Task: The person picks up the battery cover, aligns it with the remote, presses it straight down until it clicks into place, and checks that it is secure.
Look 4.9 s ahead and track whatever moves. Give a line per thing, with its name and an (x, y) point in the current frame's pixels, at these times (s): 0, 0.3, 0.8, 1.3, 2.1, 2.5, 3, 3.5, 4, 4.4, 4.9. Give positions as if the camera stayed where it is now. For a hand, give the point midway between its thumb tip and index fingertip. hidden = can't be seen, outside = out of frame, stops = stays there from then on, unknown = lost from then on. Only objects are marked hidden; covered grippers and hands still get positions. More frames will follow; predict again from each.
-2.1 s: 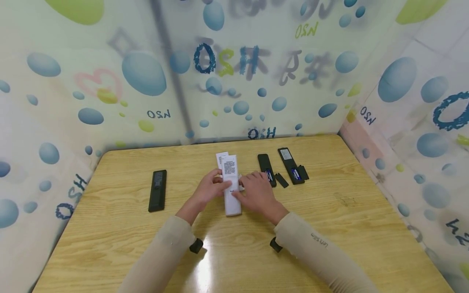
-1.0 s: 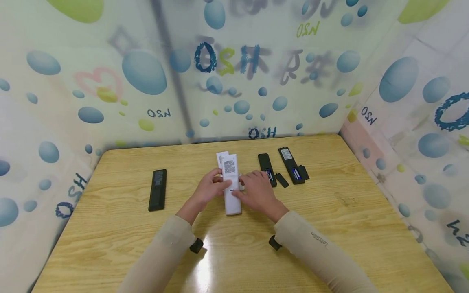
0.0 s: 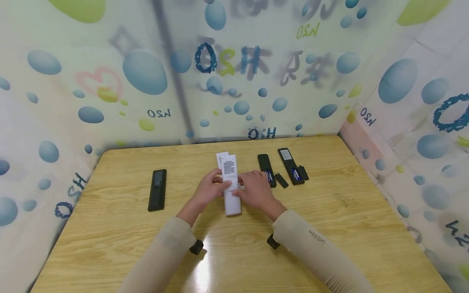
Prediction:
white remote control: (232, 185) (231, 185) (230, 185) (218, 182) (193, 179) (185, 179) (184, 181) stops
left hand: (225, 178) (225, 179) (223, 177) (212, 174) (185, 170) (177, 170) (175, 172) (173, 173) (171, 173) (178, 166) (211, 169)
right hand: (231, 188) (231, 189) (230, 188) (228, 186) (226, 188) (227, 189) (227, 189) (229, 189) (230, 190) (239, 186) (240, 180)

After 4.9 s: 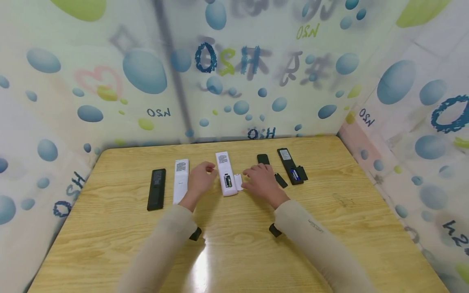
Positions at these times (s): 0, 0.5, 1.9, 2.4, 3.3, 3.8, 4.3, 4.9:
left hand: (211, 168) (215, 168) (220, 166) (218, 162) (223, 161) (225, 165) stops
right hand: (239, 180) (234, 180) (237, 179) (239, 178) (239, 181) (232, 184) stops

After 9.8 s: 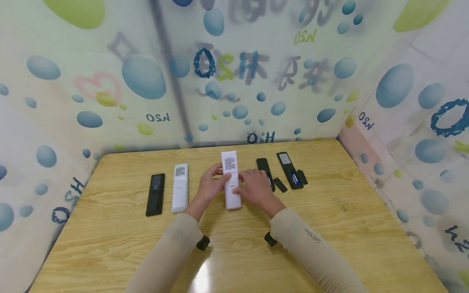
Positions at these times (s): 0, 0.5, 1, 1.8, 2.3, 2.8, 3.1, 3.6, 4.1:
white remote control: (232, 180) (231, 180) (231, 180) (217, 182) (210, 186) (209, 188) stops
left hand: (225, 169) (224, 169) (224, 169) (210, 170) (201, 175) (200, 177) (199, 177) stops

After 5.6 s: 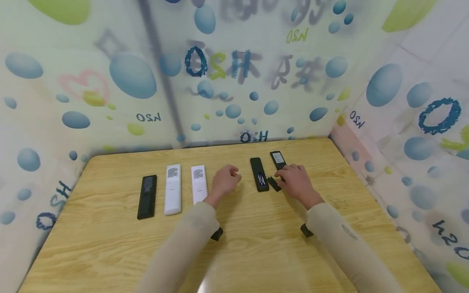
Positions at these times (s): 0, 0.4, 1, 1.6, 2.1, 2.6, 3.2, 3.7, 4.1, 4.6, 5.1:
black remote control: (259, 174) (259, 174) (260, 174) (262, 174) (262, 174) (262, 175) (261, 175) (255, 172) (250, 171) (239, 175) (231, 178)
black battery cover: (274, 184) (274, 184) (273, 183) (273, 183) (273, 182) (275, 182) (278, 184) (277, 183) (273, 183) (260, 186) (247, 188)
left hand: (235, 173) (242, 170) (251, 166) (253, 166) (254, 166) (255, 163) (251, 164) (246, 157) (243, 156) (233, 159) (224, 162)
right hand: (273, 180) (271, 180) (269, 182) (268, 181) (269, 181) (271, 181) (272, 179) (270, 177) (266, 177) (254, 180) (242, 182)

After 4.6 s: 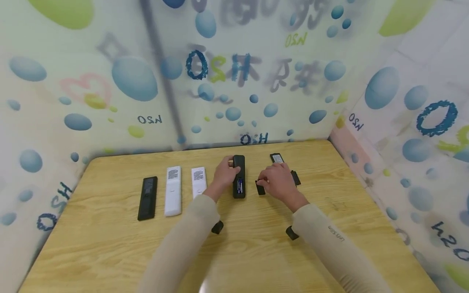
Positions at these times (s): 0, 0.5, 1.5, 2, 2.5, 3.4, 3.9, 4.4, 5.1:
black remote control: (239, 177) (231, 179) (228, 182) stops
black battery cover: (260, 188) (247, 189) (231, 192) stops
left hand: (233, 161) (224, 164) (220, 168) stops
right hand: (254, 182) (242, 184) (227, 185) (224, 186) (226, 188) (227, 188) (230, 184) stops

